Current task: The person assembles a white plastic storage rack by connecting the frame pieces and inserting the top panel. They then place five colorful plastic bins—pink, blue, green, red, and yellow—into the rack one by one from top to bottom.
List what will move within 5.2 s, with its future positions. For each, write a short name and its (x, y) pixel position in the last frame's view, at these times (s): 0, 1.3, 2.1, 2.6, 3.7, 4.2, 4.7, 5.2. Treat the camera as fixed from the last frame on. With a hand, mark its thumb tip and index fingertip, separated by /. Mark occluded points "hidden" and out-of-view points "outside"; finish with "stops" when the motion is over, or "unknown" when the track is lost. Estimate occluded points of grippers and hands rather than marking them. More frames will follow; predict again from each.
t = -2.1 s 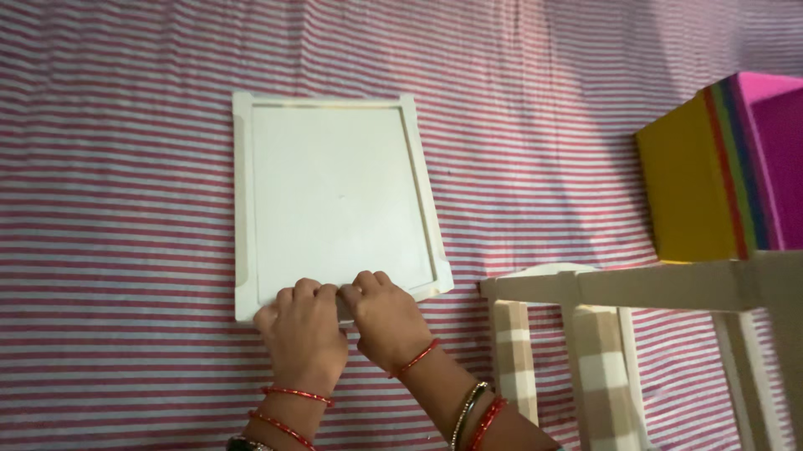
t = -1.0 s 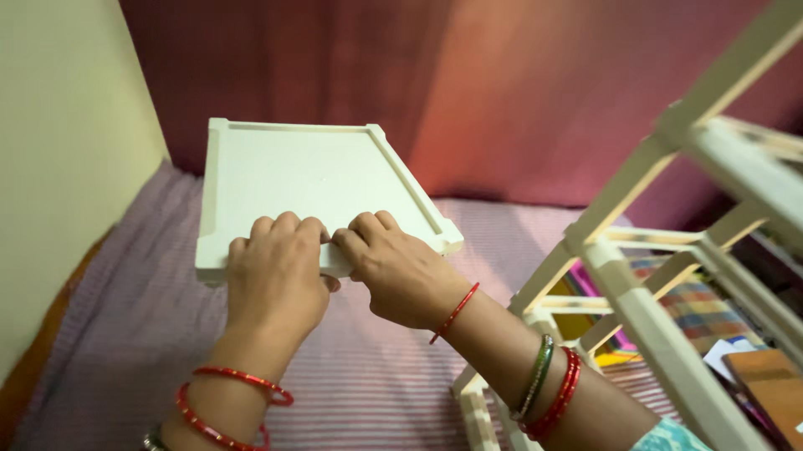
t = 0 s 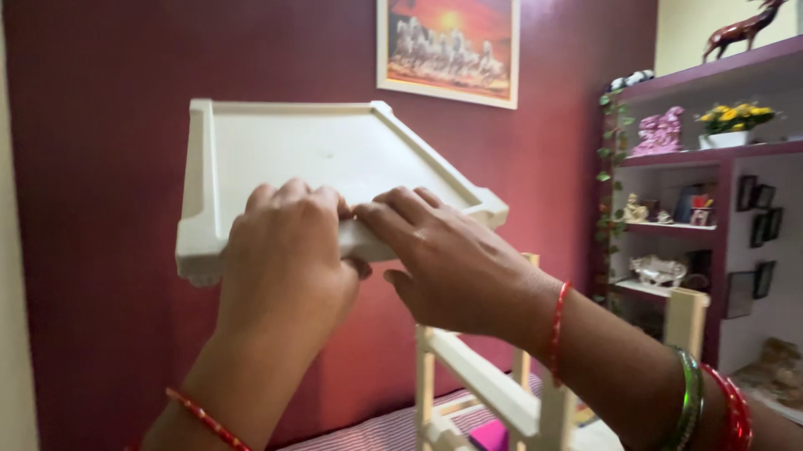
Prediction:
white plastic top panel: (320, 163) (551, 226) (608, 263) (619, 277) (614, 303) (616, 302) (607, 304) (592, 298)
left hand: (350, 258)/(341, 219) (599, 293)/(570, 249) (654, 337)/(608, 295) (656, 352)/(608, 303) (631, 321)/(606, 295) (620, 298)/(604, 287) (658, 311)/(637, 301) (623, 281)/(621, 278)
right hand: (388, 277)/(355, 215) (620, 281)/(600, 256) (643, 319)/(634, 295) (643, 317)/(640, 305) (649, 316)/(640, 287) (672, 303)/(680, 256) (659, 339)/(633, 304) (646, 340)/(615, 301)

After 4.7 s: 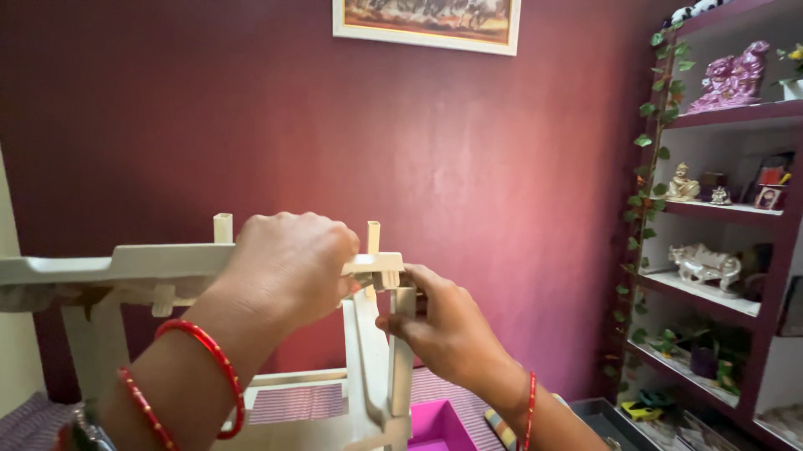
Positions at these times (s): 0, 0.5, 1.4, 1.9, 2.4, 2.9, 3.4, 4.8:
white plastic top panel: (232, 271) (238, 262) (264, 229) (263, 231) (265, 231) (254, 224) (245, 220) (249, 219)
left hand: (356, 288)/(338, 273) (335, 247)/(339, 244) (348, 258)/(354, 257) (348, 260)/(353, 257) (349, 260)/(357, 257) (333, 262)/(346, 246) (321, 251)/(332, 247) (333, 254)/(337, 253)
right hand: (381, 325)/(386, 280) (371, 325)/(381, 275) (369, 320)/(368, 279) (369, 314)/(373, 272) (372, 312)/(374, 273) (373, 265)/(363, 266) (367, 266)/(356, 263) (367, 280)/(359, 262)

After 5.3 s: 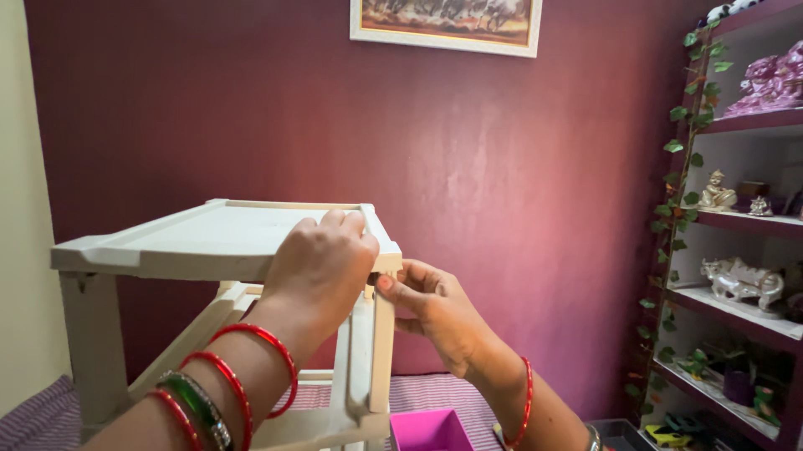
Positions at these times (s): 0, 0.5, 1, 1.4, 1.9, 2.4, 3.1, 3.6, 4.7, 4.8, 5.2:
white plastic top panel: (258, 229) (263, 231) (267, 225) (268, 228) (264, 230) (263, 233) (252, 241) (255, 240) (236, 238) (237, 236) (248, 234)
left hand: (353, 262)/(355, 257) (391, 262)/(377, 264) (362, 275)/(375, 264) (369, 293)/(385, 257) (363, 299)/(387, 253) (358, 299)/(378, 258) (338, 299)/(352, 251) (164, 290)/(113, 199) (139, 295)/(141, 311) (143, 290)/(143, 312) (141, 294)/(121, 272)
right hand: (382, 276)/(371, 275) (375, 298)/(368, 293) (374, 294)/(363, 289) (377, 300)/(395, 236) (378, 304)/(383, 249) (374, 304)/(381, 248) (356, 313)/(364, 247) (201, 319)/(215, 258) (94, 298)/(69, 280) (99, 288)/(88, 294) (99, 299)/(63, 277)

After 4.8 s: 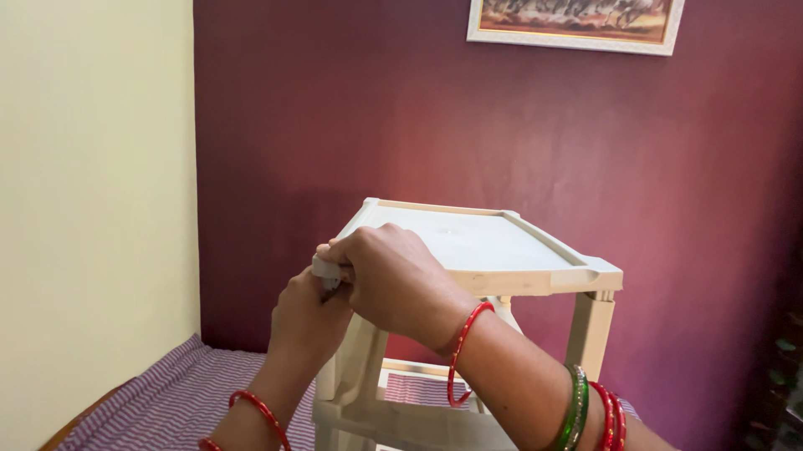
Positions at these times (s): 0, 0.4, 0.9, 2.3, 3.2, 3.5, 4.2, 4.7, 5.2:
white plastic top panel: (449, 238) (456, 237) (466, 239) (457, 258) (414, 221) (422, 216) (429, 212) (434, 209) (437, 209)
left hand: (354, 274)/(346, 292) (356, 278)/(332, 257) (403, 249)/(403, 222) (513, 230)/(496, 238) (498, 232)/(485, 226) (498, 233)/(487, 221) (491, 223)/(488, 216) (495, 229)/(489, 217) (493, 233)/(488, 221)
right hand: (346, 271)/(336, 275) (347, 280)/(321, 259) (422, 271)/(401, 267) (547, 234)/(528, 225) (500, 243)/(499, 237) (495, 236)/(492, 220) stops

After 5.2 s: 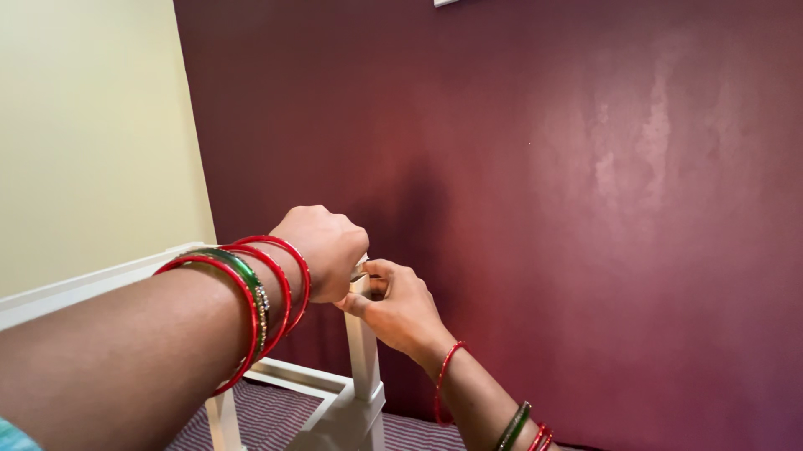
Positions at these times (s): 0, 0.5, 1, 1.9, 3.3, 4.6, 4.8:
white plastic top panel: (138, 288) (149, 287) (154, 287) (160, 297) (151, 300) (136, 309) (99, 324)
left hand: (330, 299)/(327, 275) (336, 299)/(330, 276) (338, 305)/(335, 276) (342, 307)/(332, 283) (337, 305)/(350, 281) (342, 288)/(342, 280) (329, 275)/(331, 271)
right hand: (341, 302)/(358, 272) (346, 299)/(355, 273) (339, 302)/(345, 289) (348, 301)/(347, 286) (349, 302)/(376, 261) (363, 309)/(360, 269) (351, 284)/(341, 248)

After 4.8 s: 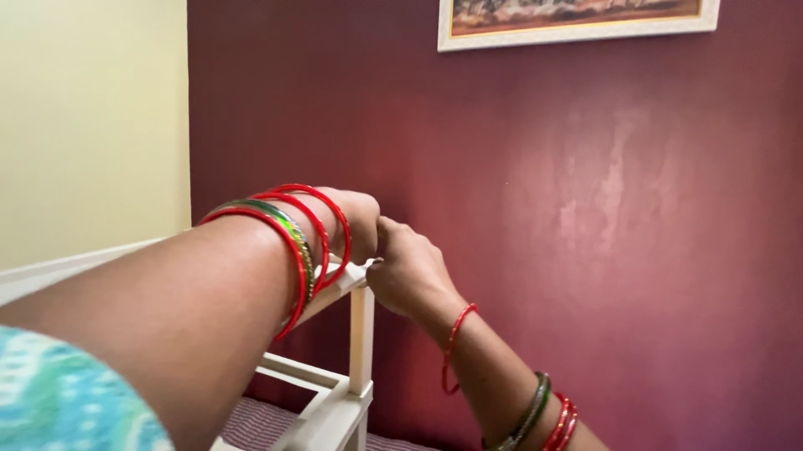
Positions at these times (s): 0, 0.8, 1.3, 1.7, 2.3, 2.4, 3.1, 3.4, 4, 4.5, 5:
white plastic top panel: (151, 273) (119, 311) (13, 318) (7, 296) (120, 274) (128, 270) (184, 257) (193, 263) stops
left hand: (353, 258)/(351, 257) (149, 172)/(169, 171) outside outside (53, 189)/(107, 158) (82, 199)/(125, 179) (187, 265)/(224, 237) (244, 249)/(255, 232) (248, 253)/(262, 245) (230, 248)/(256, 229) (230, 251)/(258, 231)
right hand: (375, 265)/(367, 236) (88, 206)/(141, 180) outside/(25, 175) outside/(6, 161) (78, 214)/(140, 172) (100, 216)/(160, 178) (191, 232)/(235, 208) (215, 245)/(238, 209) (227, 237)/(244, 234) (229, 236)/(250, 222) (229, 238)/(251, 220)

